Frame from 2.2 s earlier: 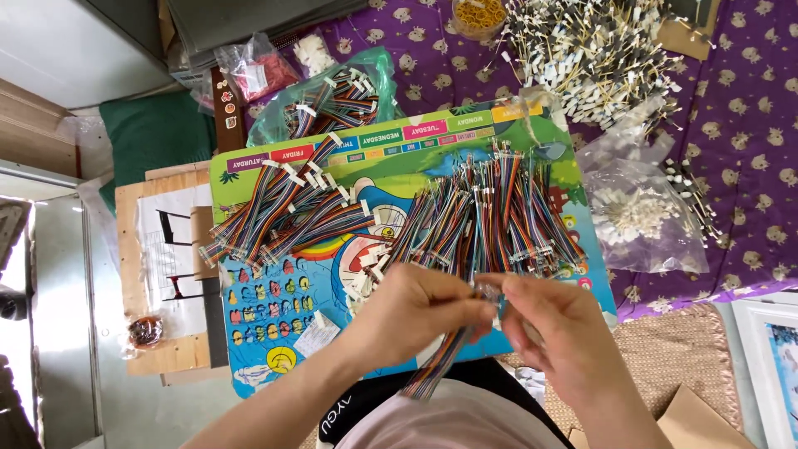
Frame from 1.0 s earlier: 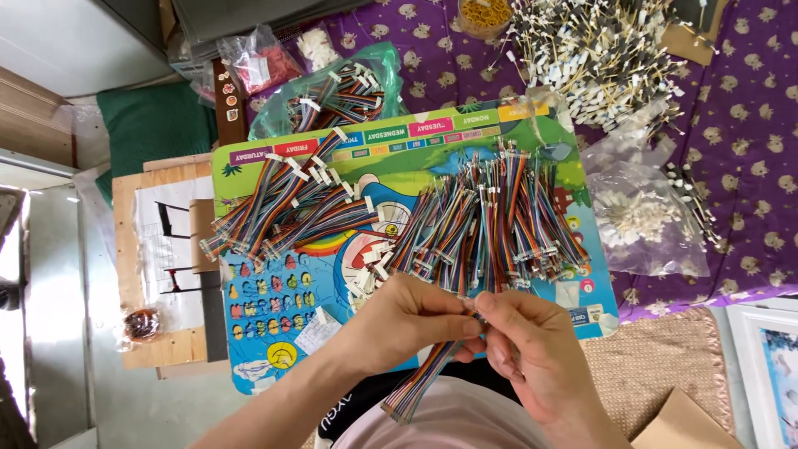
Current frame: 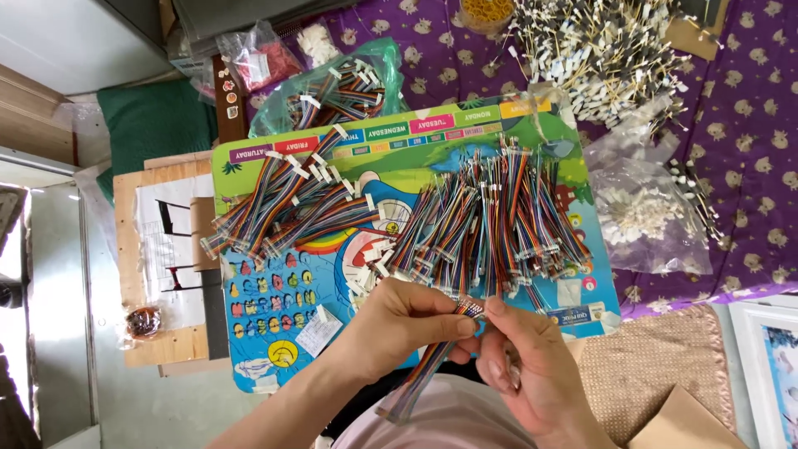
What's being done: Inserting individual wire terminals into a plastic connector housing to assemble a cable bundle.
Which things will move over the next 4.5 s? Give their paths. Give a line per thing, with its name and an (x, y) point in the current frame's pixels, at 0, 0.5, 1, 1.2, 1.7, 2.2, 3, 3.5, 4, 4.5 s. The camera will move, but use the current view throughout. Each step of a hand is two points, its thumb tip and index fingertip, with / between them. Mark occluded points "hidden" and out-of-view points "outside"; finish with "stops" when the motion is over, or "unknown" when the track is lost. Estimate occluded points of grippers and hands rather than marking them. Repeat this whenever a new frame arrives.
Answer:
multicolored ribbon cable: (431, 359) (435, 366) (415, 336) (417, 362) (406, 358) (394, 362) (393, 353) (395, 352) (398, 344) (423, 333)
white plastic connector housing: hidden hidden hidden hidden (466, 324) (470, 328) (471, 342) (472, 334) (467, 332) (462, 323)
handful of white connector housings: (514, 372) (513, 355) (512, 341) (503, 351) (506, 360) (521, 371) (530, 377) (525, 343) (517, 338) hidden
left hand: (474, 328)/(473, 339) (481, 325)/(481, 346) (452, 309)/(465, 315) (466, 355)/(466, 371) (459, 353)/(463, 364) (451, 356)/(451, 367) (454, 351)/(441, 367) (463, 340)/(453, 365) (455, 333)/(437, 357) (452, 325)/(429, 332)
right hand: (491, 302)/(503, 368) (482, 307)/(474, 311) (505, 316)/(499, 316) (477, 319)/(468, 294) (466, 325)/(447, 298) (475, 340)/(464, 327) (479, 342)/(472, 334) (474, 339)/(471, 335) (465, 336)/(464, 335) (467, 328)/(466, 317)

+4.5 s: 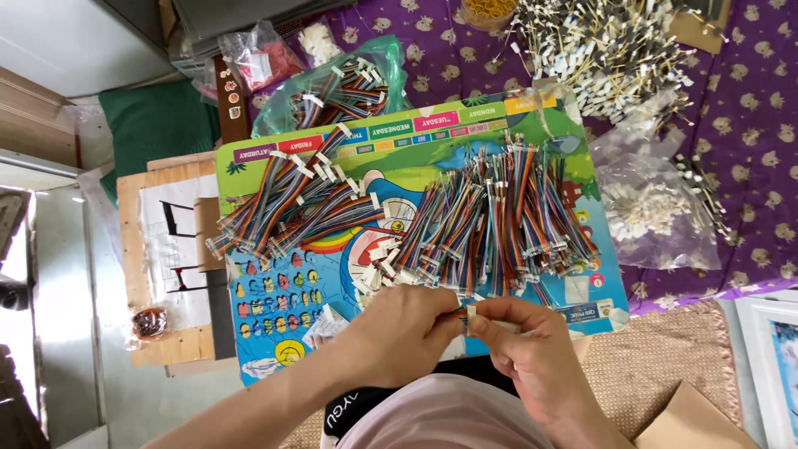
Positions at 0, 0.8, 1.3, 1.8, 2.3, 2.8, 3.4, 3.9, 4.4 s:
multicolored ribbon cable: (430, 331) (421, 344) (415, 344) (422, 333) (340, 222) hidden hidden hidden hidden
multicolored ribbon cable: hidden hidden hidden hidden hidden (505, 252) (495, 262) (461, 255) (446, 310)
white plastic connector housing: (470, 319) (461, 334) (464, 336) (461, 332) hidden hidden hidden hidden hidden
left hand: (460, 322)/(437, 329) (444, 329)/(435, 356) (446, 326)/(446, 334) (442, 324)/(438, 334) (359, 202)/(358, 197) (452, 272)/(453, 272) (501, 292)/(480, 297) (473, 261)/(486, 267) (469, 246)/(476, 270)
right hand: (474, 325)/(473, 313) (464, 339)/(463, 331) (466, 340)/(461, 329) (464, 335)/(458, 324) (498, 279)/(503, 284) (521, 290)/(523, 291) (491, 311)/(495, 329) (477, 320)/(486, 350) (492, 302)/(515, 350)

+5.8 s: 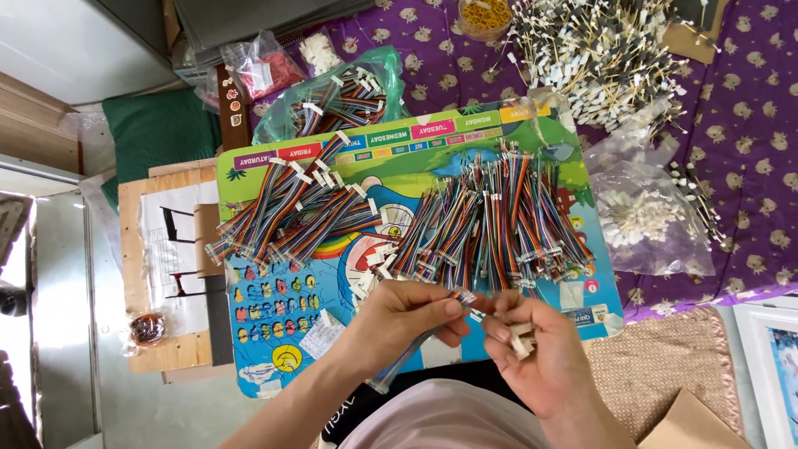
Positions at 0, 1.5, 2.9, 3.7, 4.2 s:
multicolored ribbon cable: (418, 343) (403, 352) stops
handful of white connector housings: (521, 340) (537, 381) (539, 378) (538, 387) (538, 389)
left hand: (460, 307)/(468, 318) (466, 352)/(466, 365) (468, 348)/(460, 366) stops
right hand: (506, 315)/(507, 314) (489, 347)/(474, 336) (493, 343)/(480, 326) (489, 347)/(481, 337) (490, 347)/(480, 337)

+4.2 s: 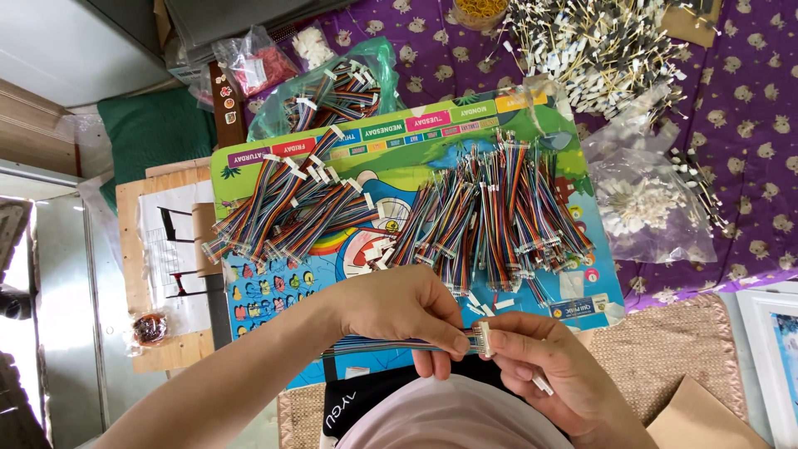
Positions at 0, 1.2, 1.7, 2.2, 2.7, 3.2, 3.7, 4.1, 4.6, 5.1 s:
multicolored ribbon cable: (401, 344) (397, 351) (405, 345) (414, 330) (341, 258) stops
multicolored ribbon cable: hidden hidden hidden hidden hidden (499, 239) (489, 255) (457, 266) (453, 278) (444, 349)
white plastic connector housing: (484, 339) (473, 339) (472, 334) (478, 321) (418, 267) (377, 230) stops
left hand: (468, 349)/(455, 364) (464, 350)/(448, 365) (455, 338)/(436, 363) (458, 326)/(438, 343) (373, 272)/(394, 268) (447, 274)/(460, 273) (490, 326)/(510, 295) (479, 286)/(484, 295) (466, 256)/(475, 271) (500, 304)/(474, 336)
right hand: (491, 340)/(480, 330) (471, 343)/(464, 336) (468, 336)/(466, 331) (479, 328)/(477, 315) (485, 307)/(482, 301) (522, 295)/(516, 293) (488, 321)/(484, 343) (472, 333)/(471, 365) (474, 347)/(462, 367) (492, 285)/(486, 305)

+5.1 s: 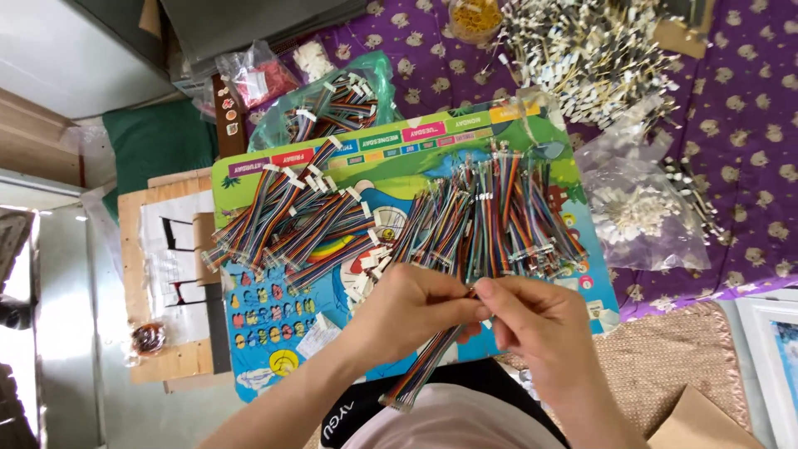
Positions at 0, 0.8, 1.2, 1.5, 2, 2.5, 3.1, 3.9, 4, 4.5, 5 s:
multicolored ribbon cable: (434, 350) (423, 361) (422, 359) (417, 358) (413, 367) (410, 367) (406, 361) (393, 380) (391, 376) (390, 378) (386, 368)
white plastic connector housing: hidden hidden hidden hidden hidden hidden hidden (443, 334) (442, 338) (462, 355) (464, 357)
handful of white connector housings: hidden (516, 371) (514, 379) (514, 378) (511, 385) (510, 390) (504, 383) (483, 360) hidden hidden hidden
left hand: (489, 305)/(463, 337) (470, 322)/(475, 333) (463, 317)/(469, 330) (460, 318)/(466, 326) (456, 328)/(466, 332) (451, 331)/(459, 337) (451, 327)/(457, 336) (447, 377)/(448, 388) (440, 368)/(449, 376) (451, 378)/(441, 390) (448, 370)/(437, 383)
right hand: (482, 288)/(476, 307) (478, 291)/(463, 303) (487, 293)/(453, 302) (499, 289)/(456, 317) (485, 303)/(490, 357) (482, 310)/(497, 364) (475, 301)/(455, 311) (455, 335)/(447, 329) (455, 343)/(438, 331) (467, 359)/(453, 350) (473, 358)/(464, 343)

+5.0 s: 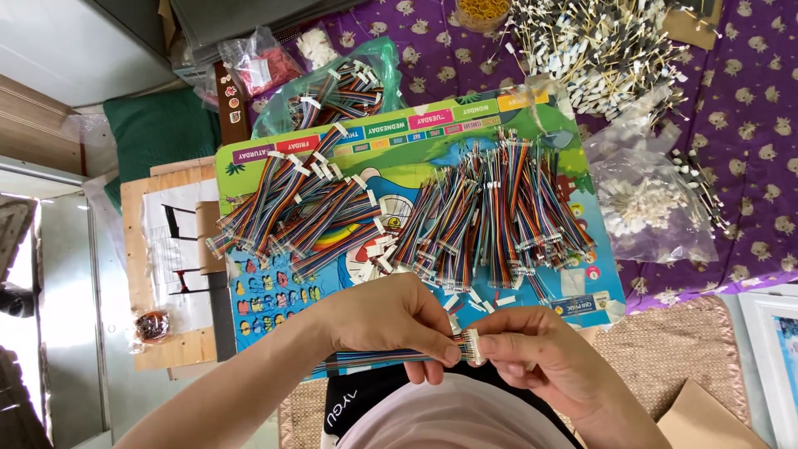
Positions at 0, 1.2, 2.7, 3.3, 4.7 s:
multicolored ribbon cable: hidden hidden (502, 247) (502, 250) (468, 254)
white plastic connector housing: (474, 347) (459, 338) hidden hidden hidden
left hand: (460, 358)/(449, 371) (445, 346)/(430, 370) (432, 263)/(437, 253) (495, 271)/(501, 276) (489, 304)/(473, 328)
right hand: (483, 347)/(473, 333) (460, 339)/(453, 339) (507, 292)/(510, 293) (520, 297)/(526, 303) (487, 326)/(479, 346)

